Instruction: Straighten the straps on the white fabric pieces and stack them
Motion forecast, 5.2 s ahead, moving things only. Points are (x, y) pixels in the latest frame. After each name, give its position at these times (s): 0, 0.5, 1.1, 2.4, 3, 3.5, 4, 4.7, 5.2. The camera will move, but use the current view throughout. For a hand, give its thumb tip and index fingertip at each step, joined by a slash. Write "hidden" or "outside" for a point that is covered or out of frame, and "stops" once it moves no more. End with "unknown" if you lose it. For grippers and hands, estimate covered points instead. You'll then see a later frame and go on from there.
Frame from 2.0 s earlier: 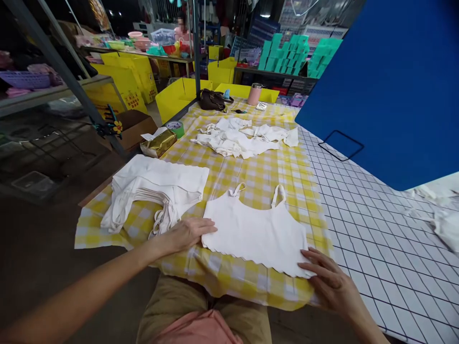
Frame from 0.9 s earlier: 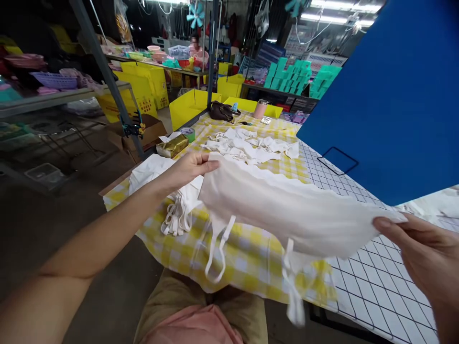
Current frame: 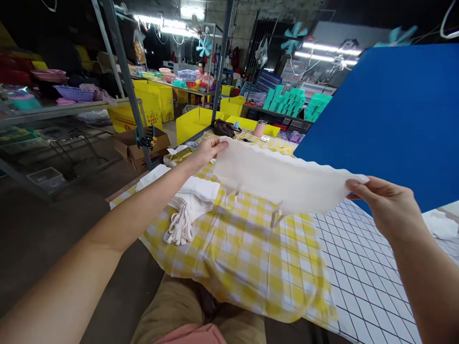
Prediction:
white scalloped camisole: (280, 180) (202, 167) (180, 187) (183, 184) stops
white scalloped camisole: (239, 162) (239, 162) (239, 162) (234, 179) (237, 233) (239, 238) (237, 234) (218, 224) (288, 213)
left hand: (230, 142)/(231, 147) (136, 113)/(141, 118) (160, 165)/(157, 169) (221, 209)/(224, 204) (243, 239)/(239, 241) (245, 237)/(253, 224) (255, 249)/(246, 249) (208, 217)/(200, 216) (217, 170)/(211, 174)

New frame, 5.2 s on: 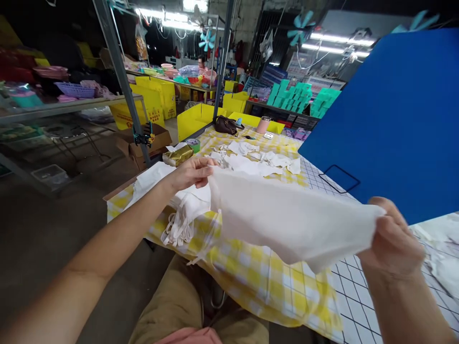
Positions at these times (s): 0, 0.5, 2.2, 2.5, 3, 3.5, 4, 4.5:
white scalloped camisole: (290, 218) (274, 212) (320, 228) (363, 276) (312, 267) (259, 232) (259, 230) (256, 228)
left hand: (213, 170)/(208, 174) (230, 165)/(223, 169) (241, 177)/(236, 175) (225, 184)/(217, 181) (232, 184)/(227, 187) (229, 202)/(235, 198) (223, 201)/(237, 190) (219, 218)/(225, 219)
right hand: (376, 215)/(366, 223) (333, 215)/(332, 217) unknown

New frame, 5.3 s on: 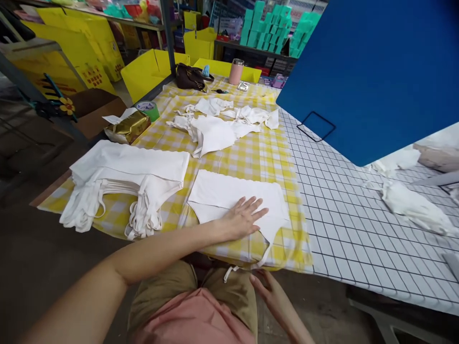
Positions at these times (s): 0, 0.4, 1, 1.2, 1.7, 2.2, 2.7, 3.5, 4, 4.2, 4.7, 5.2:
left hand: (258, 227)/(266, 210) (276, 244)/(269, 212) (276, 245)/(270, 211) (275, 244)/(269, 212) (274, 240)/(271, 212) (323, 242)/(321, 247) (297, 230)/(296, 236) (258, 214)/(258, 213) (258, 209)/(260, 210) stops
right hand: (250, 277)/(246, 275) (275, 307)/(269, 326) (370, 323)/(364, 297) (373, 290)/(364, 281) (377, 261)/(380, 284) (317, 245)/(318, 262) (296, 249)/(299, 255) (273, 217)/(274, 218) (263, 208)/(264, 211) (261, 206)/(262, 209) stops

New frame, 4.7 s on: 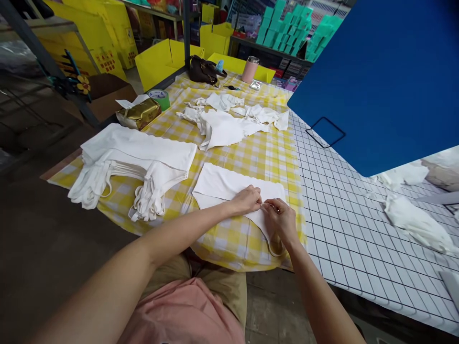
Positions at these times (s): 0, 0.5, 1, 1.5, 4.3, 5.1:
left hand: (259, 205)/(260, 207) (260, 206)/(259, 207) (259, 205)/(260, 207) (252, 210)/(254, 215) (210, 209)/(222, 194) (243, 208)/(238, 223)
right hand: (264, 203)/(263, 206) (265, 204)/(260, 206) (265, 208)/(266, 212) (284, 254)/(286, 248) (309, 239)/(303, 228) (241, 210)/(233, 209)

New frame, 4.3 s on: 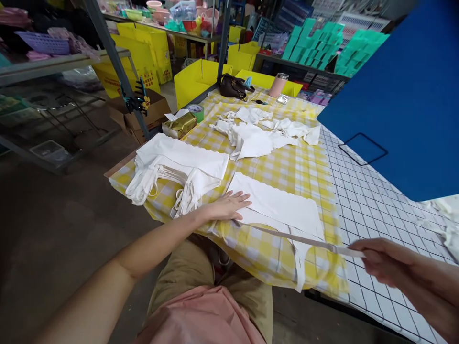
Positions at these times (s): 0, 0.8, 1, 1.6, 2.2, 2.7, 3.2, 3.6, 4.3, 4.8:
white scalloped camisole: (274, 208) (282, 204) (281, 206) (278, 205) (278, 204) (278, 204) (277, 204) (277, 207) (272, 206) (292, 192)
left hand: (241, 218)/(253, 204) (286, 220)/(277, 235) (260, 210)/(256, 215) (252, 204)/(253, 207) (252, 203)/(252, 204) (254, 202)/(252, 205) (249, 203)/(252, 207) (242, 204)/(251, 209) (241, 180)/(236, 174) (255, 164)/(250, 164)
right hand: (364, 261)/(354, 249) (278, 223)/(270, 220) (275, 219)/(267, 220) (262, 207)/(259, 208) (257, 201)/(253, 200) (263, 204)/(254, 205) (266, 213)/(258, 209) (242, 263)/(233, 254) (311, 206)/(319, 212) (334, 195)/(332, 196)

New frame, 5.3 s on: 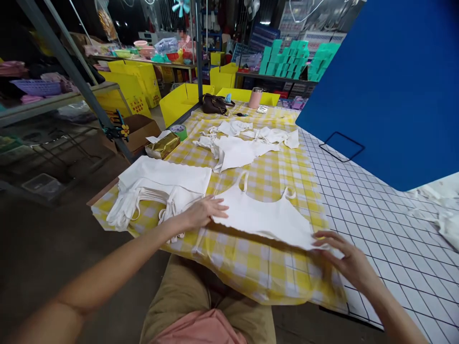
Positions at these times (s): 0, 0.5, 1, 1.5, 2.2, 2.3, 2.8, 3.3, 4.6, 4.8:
white scalloped camisole: (264, 218) (261, 229) (299, 245) (263, 219) (313, 162) (312, 157) (279, 150) (146, 164) (163, 174) (163, 174)
left hand: (211, 214)/(227, 219) (206, 229)/(220, 231) (212, 188)/(216, 189) (228, 189)/(225, 193) (225, 109)/(228, 117) (220, 107)/(224, 114) (187, 101)/(194, 112) (18, 90)/(38, 103) (146, 160)/(146, 154) (173, 179)/(177, 169)
right hand: (317, 247)/(314, 247) (316, 265)/(309, 263) (414, 260)/(413, 252) (312, 216)/(316, 224) outside outside/(458, 144) (415, 123)/(410, 132) (219, 126)/(227, 147) (229, 158)/(229, 157) (244, 153)/(244, 155)

